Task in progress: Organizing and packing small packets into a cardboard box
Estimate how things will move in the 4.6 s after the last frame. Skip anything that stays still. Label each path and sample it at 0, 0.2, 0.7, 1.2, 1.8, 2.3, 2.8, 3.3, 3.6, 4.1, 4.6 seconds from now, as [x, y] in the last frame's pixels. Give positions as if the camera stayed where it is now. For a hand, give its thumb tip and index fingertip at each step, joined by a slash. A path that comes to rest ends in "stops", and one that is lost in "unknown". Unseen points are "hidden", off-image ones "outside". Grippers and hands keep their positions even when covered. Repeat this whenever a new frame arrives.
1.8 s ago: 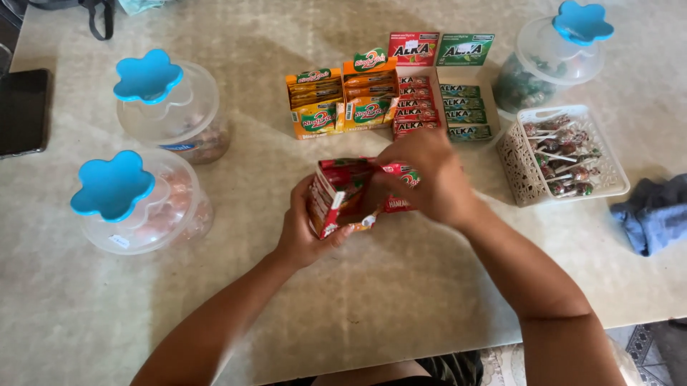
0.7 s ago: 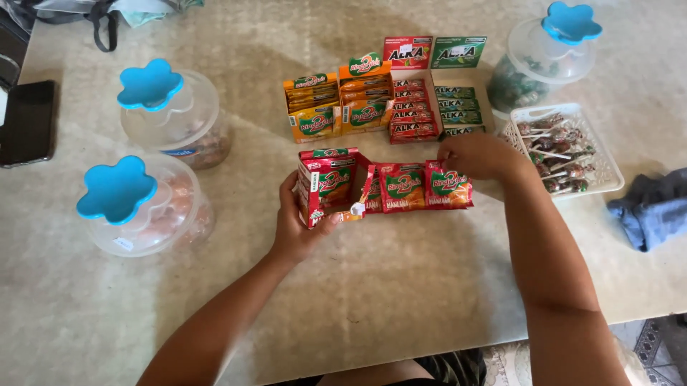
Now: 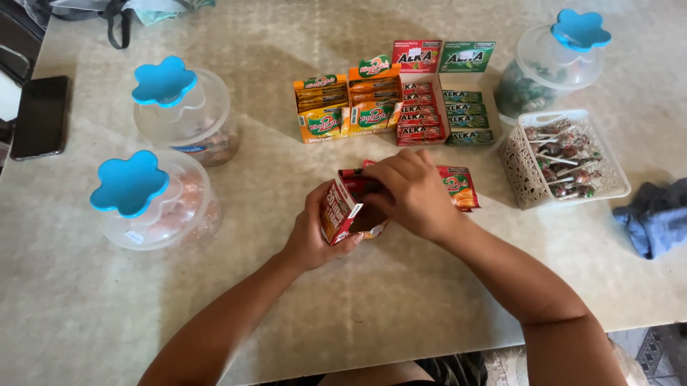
red cardboard display box: [354, 208] [353, 208] [327, 177] [324, 176] [352, 208] [328, 179] [332, 182] [350, 184] [345, 186] [344, 190] [359, 206]
blue cloth: [654, 218] [654, 218] [654, 218] [654, 218] [654, 218] [654, 218] [654, 218] [654, 218] [653, 205] [531, 277] [339, 261]
red drink mix packet: [360, 183] [358, 184] [431, 132] [378, 186] [338, 176] stops
red drink mix packet: hidden hidden [327, 173] [322, 172] [358, 189] [402, 180] [396, 187] stops
left hand: [360, 240]/[330, 181] [361, 240]/[331, 181] [335, 204]/[296, 167] [334, 206]/[291, 168] [357, 239]/[324, 182] [339, 210]/[295, 166] [342, 216]/[300, 167] [346, 219]/[313, 174] [343, 221]/[309, 173] [351, 225]/[308, 169] [349, 227]/[343, 206]
right hand: [364, 199]/[365, 172] [366, 194]/[368, 181] [460, 120]/[453, 115] [383, 158]/[380, 150] [361, 190]/[363, 179] [405, 157]/[400, 155] [404, 161]/[403, 144] [663, 168]/[667, 189] [627, 197]/[650, 181] [542, 251]/[546, 217] [358, 237]/[349, 220]

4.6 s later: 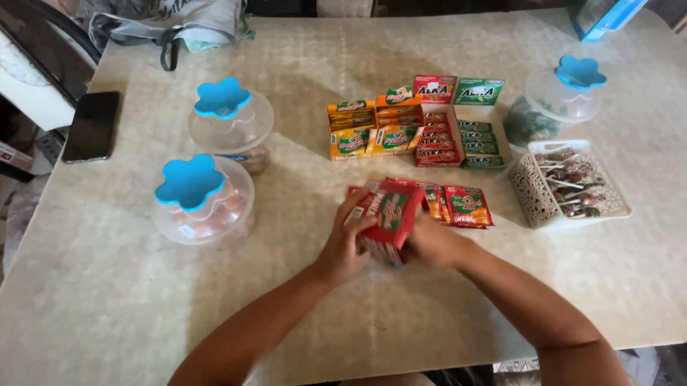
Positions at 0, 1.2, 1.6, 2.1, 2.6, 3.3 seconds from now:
red cardboard display box: [386, 218] [375, 203] [383, 211] [372, 223] [377, 215] [380, 207]
blue cloth: [393, 251] [671, 266] [633, 224] stops
left hand: [375, 239]/[374, 216] [375, 228]/[350, 191] [381, 236]/[358, 193] [383, 245]/[363, 201] [381, 239]/[361, 194] [379, 234]/[356, 190]
right hand: [385, 247]/[377, 230] [643, 274]/[657, 269] [543, 222]/[553, 188] [371, 197]/[370, 201] [376, 197]/[376, 179] [403, 185]/[399, 161]

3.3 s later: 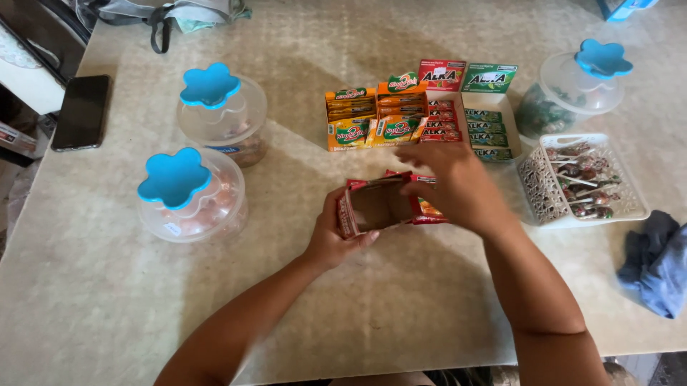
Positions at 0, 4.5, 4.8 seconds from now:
red cardboard display box: [378, 206] [333, 183] [333, 183]
left hand: [377, 234]/[353, 187] outside/[91, 364] [186, 357]/[141, 333]

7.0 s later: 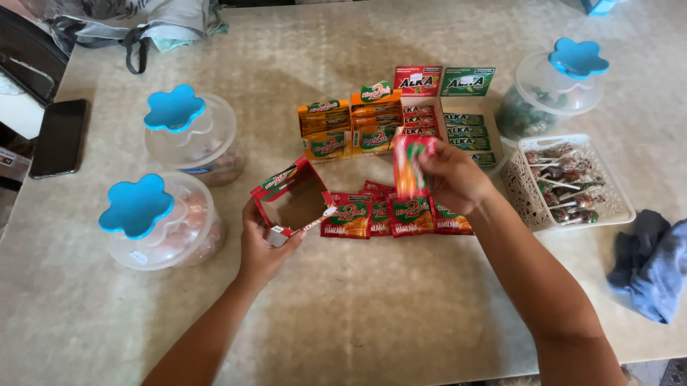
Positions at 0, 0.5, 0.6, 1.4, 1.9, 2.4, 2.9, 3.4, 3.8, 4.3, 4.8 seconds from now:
red cardboard display box: [293, 200] [305, 207] [306, 207] [347, 232] [314, 216] [311, 220] [311, 219] [323, 215] [341, 216] [339, 233] [327, 221]
red drink mix packet: [411, 214] [411, 214] [411, 214] [411, 214] [411, 214] [412, 208] [447, 128] [395, 159] [349, 206] [347, 226] [330, 219]
red drink mix packet: [413, 165] [432, 146] [434, 166] [362, 208] [319, 212] [314, 216] [314, 214] [325, 212] hidden hidden hidden
left hand: [308, 234]/[262, 191] [311, 242]/[271, 196] [310, 243]/[270, 195] [315, 246]/[317, 212] [271, 218]/[288, 193] [263, 213]/[293, 195] [265, 211]/[297, 198] [277, 219]/[299, 190] [294, 232]/[296, 197] [317, 247]/[312, 209] [309, 245]/[299, 202]
right hand: [420, 157]/[412, 153] [439, 143]/[440, 140] [436, 164]/[432, 137] [367, 214]/[371, 167] [409, 210]/[400, 179] [408, 206]/[399, 191] [462, 124]/[445, 121] [393, 174]/[403, 143] [365, 214]/[366, 168] [363, 223]/[356, 173] [385, 197]/[364, 173]

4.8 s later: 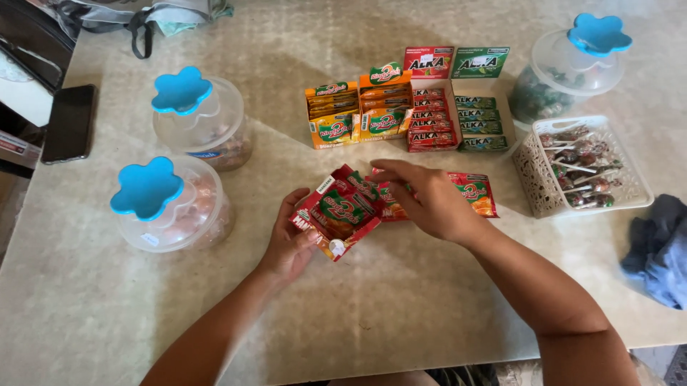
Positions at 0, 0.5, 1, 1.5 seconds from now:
red cardboard display box: [336, 212] [319, 198] [315, 194] [301, 188]
red drink mix packet: [339, 210] [320, 197] [317, 192] [303, 183]
red drink mix packet: [367, 202] [367, 202] [359, 206] [406, 133]
left hand: [318, 236]/[307, 193] [301, 218]/[289, 180] [296, 213]/[290, 179] [272, 203]/[278, 177]
right hand: [395, 187]/[373, 162] [404, 174]/[392, 151] [359, 229]/[361, 175] [419, 131]/[418, 130]

